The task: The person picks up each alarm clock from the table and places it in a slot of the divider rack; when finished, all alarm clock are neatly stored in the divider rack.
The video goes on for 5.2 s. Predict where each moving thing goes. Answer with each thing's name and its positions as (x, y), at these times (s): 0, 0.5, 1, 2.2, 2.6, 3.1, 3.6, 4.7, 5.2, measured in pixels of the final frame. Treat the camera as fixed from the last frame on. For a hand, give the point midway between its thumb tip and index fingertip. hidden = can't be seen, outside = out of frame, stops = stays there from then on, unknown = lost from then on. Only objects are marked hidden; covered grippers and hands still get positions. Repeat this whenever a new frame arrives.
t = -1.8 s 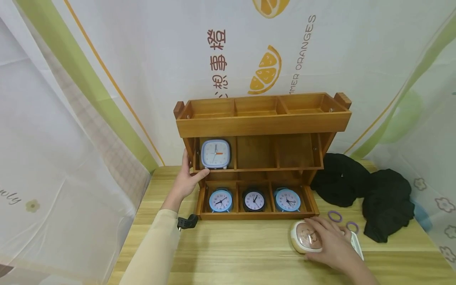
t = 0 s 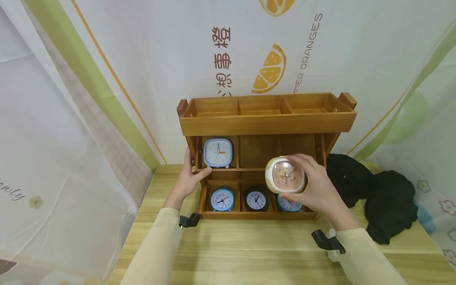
cream alarm clock with pink face: (286, 175) (264, 156) (257, 153) stops
white square alarm clock: (337, 245) (337, 245) (337, 245) (337, 245) (337, 245) (337, 245) (337, 245) (351, 241) (354, 245)
right hand: (285, 179) (262, 159) (255, 155) (253, 154) (257, 156) (275, 170) (300, 204) (338, 245) (338, 247)

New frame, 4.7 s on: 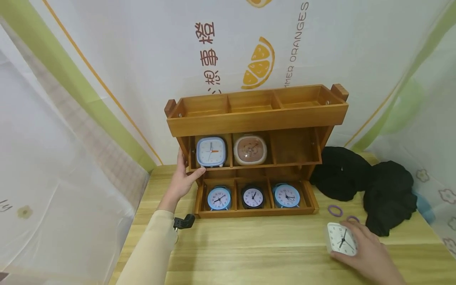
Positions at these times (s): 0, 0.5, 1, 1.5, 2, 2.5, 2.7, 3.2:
white square alarm clock: (342, 239) (342, 242) (336, 218) (312, 168) (299, 151) (293, 148) stops
right hand: (337, 240) (336, 242) (330, 219) (307, 171) (294, 153) (288, 149) stops

